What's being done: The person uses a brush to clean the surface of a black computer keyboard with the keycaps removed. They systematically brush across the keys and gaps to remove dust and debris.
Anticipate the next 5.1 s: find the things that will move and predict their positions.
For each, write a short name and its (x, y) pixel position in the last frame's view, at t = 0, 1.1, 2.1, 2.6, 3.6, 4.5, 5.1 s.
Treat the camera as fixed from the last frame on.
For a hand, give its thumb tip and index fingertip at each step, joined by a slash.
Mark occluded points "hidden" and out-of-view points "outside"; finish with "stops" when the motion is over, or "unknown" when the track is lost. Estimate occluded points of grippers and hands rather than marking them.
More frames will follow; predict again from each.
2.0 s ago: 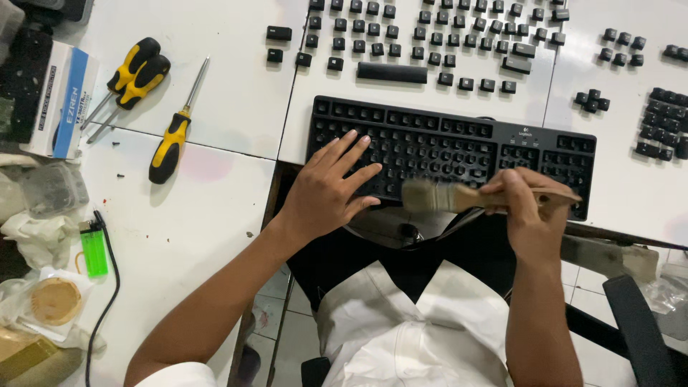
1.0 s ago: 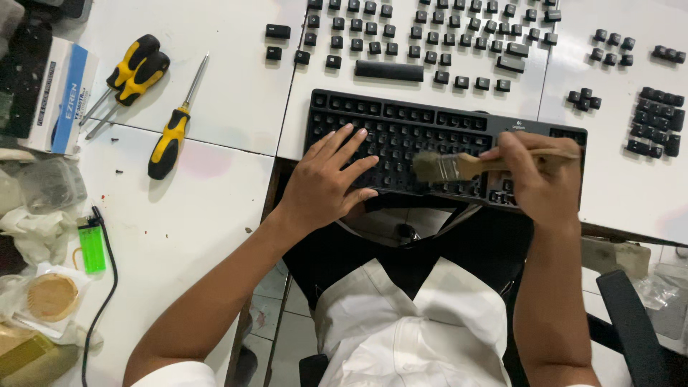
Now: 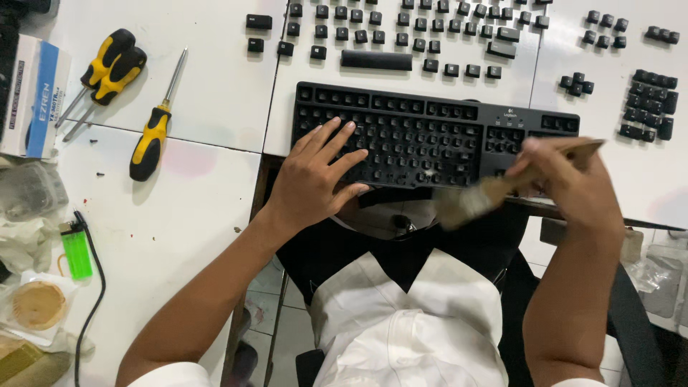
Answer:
wooden-handled paintbrush: (514, 183) (533, 162) (476, 175) (554, 171) (517, 164) (471, 193) (458, 186)
right hand: (524, 144)/(518, 165) (547, 158)/(547, 149) (471, 194)/(479, 184) (579, 174)/(581, 164) (520, 175)/(511, 165) (466, 205)/(463, 212) (456, 200)/(454, 213)

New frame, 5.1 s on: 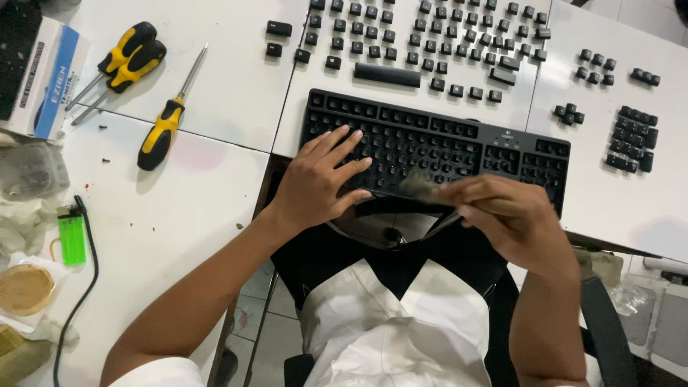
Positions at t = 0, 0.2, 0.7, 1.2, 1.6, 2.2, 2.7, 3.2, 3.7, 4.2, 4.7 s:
wooden-handled paintbrush: (460, 197) (466, 172) (478, 166) (457, 168) (443, 202) (446, 176) (427, 156) (413, 178) (395, 175) (380, 150) (373, 136)
left hand: (370, 193)/(369, 162) (370, 194)/(366, 163) (370, 193)/(368, 161) (369, 194)/(366, 162) (368, 192)/(366, 162) (368, 194)/(367, 163) (369, 191)/(371, 153) (354, 190)/(334, 103) (354, 191)/(333, 103) (353, 197)/(332, 98) (342, 189)/(324, 85)
right hand: (458, 209)/(455, 222) (464, 179)/(457, 182) (480, 178)/(478, 175) (448, 178)/(450, 174) (435, 208)/(435, 207) (449, 177)/(440, 179) (415, 163)/(412, 160) (410, 182)/(401, 183) (396, 171)/(388, 170) (369, 162)/(365, 161) (374, 138)/(374, 154)

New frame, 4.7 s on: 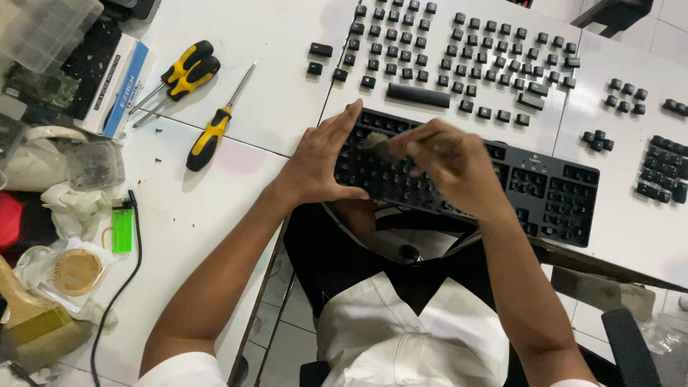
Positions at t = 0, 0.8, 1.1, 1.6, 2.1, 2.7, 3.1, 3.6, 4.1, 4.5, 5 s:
wooden-handled paintbrush: (406, 151) (388, 163) (504, 131) (377, 114) (509, 139) outside (672, 171) (659, 180) (643, 200) (678, 202) (682, 227)
left hand: (370, 200)/(360, 103) (369, 202)/(353, 97) (371, 201)/(376, 135) (362, 183)/(387, 156) (361, 184)/(390, 156) (469, 214)/(476, 167) (537, 225)/(548, 193) stops
right hand: (407, 152)/(406, 168) (381, 157)/(375, 176) (535, 118)/(530, 120) (370, 115)/(365, 121) (517, 139)/(510, 146) outside (656, 153)/(681, 165) (653, 160)/(670, 182) (638, 185)/(655, 198) (666, 185)/(679, 202) (675, 209)/outside

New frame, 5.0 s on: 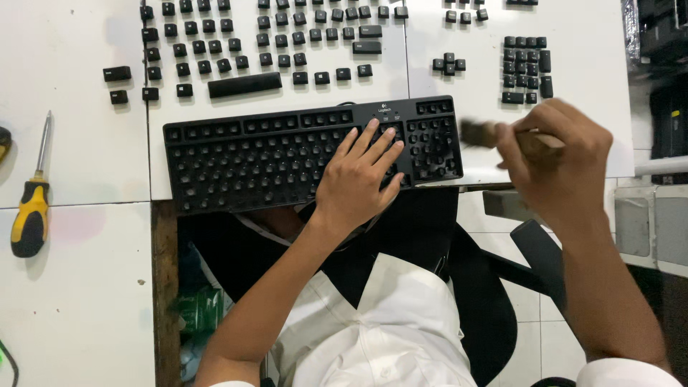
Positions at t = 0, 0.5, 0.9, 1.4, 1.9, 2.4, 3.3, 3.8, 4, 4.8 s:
wooden-handled paintbrush: (511, 140) (481, 165) (465, 165) (429, 118) (441, 131) (465, 150) (449, 167) (492, 96) (500, 80) (393, 135)
left hand: (400, 175)/(402, 144) (402, 175)/(403, 143) (404, 176)/(390, 119) (407, 178)/(364, 101) (406, 177)/(364, 103) (355, 162)/(368, 102) (358, 154)/(374, 111) (356, 154)/(375, 113) (356, 154)/(376, 114) (386, 147)/(387, 122)
right hand: (499, 123)/(516, 139) (469, 156)/(485, 167) (456, 156)/(474, 166) (421, 108)/(438, 118) (439, 114)/(446, 122) (470, 132)/(471, 143) (444, 148)/(442, 158) (487, 68)/(493, 82) (486, 57)/(501, 71) (363, 145)/(379, 132)

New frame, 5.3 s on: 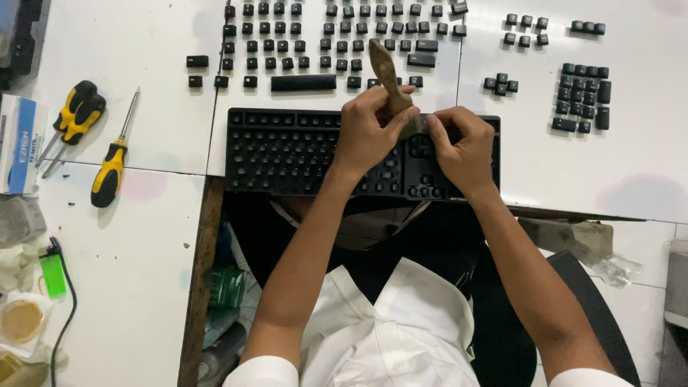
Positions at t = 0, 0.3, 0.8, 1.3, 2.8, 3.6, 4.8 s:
wooden-handled paintbrush: (396, 91) (377, 99) (411, 113) (238, 107) (174, 133) (235, 125) (210, 160)
left hand: (417, 104)/(415, 86) (389, 118)/(374, 114) (421, 125)/(419, 108) (252, 117)/(247, 114) (195, 131)/(182, 124) (246, 128)/(243, 122) (229, 161)/(216, 154)
right hand: (431, 113)/(430, 121) (432, 114)/(429, 125) (431, 113)/(428, 128) (432, 109)/(426, 127) (427, 119)/(427, 132) stops

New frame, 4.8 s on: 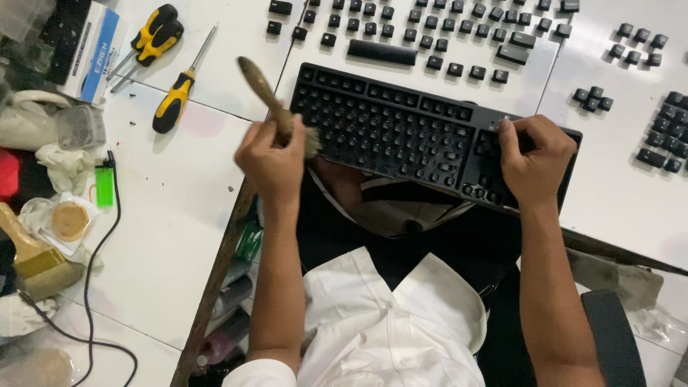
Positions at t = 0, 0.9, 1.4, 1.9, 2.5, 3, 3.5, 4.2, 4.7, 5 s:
wooden-handled paintbrush: (279, 111) (447, 183) (473, 165) (397, 143) (405, 172) (448, 170) (482, 109) (544, 123) (624, 121) (594, 131)
left hand: (297, 116)/(287, 106) (454, 185)/(458, 170) (469, 182)/(464, 165) (417, 163)/(409, 164) (431, 180)/(424, 186) (471, 176)/(466, 170) (505, 116)/(495, 130) (510, 159)/(490, 160) (474, 162)/(493, 141) (490, 172)/(493, 141)
right hand: (506, 119)/(503, 136) (503, 118)/(502, 134) (509, 118)/(504, 135) (507, 114)/(502, 131) (509, 118)/(503, 133) (509, 117)/(506, 132) (531, 108)/(514, 121) (518, 122)/(513, 109) (604, 101)/(597, 96) (567, 121)/(565, 126)

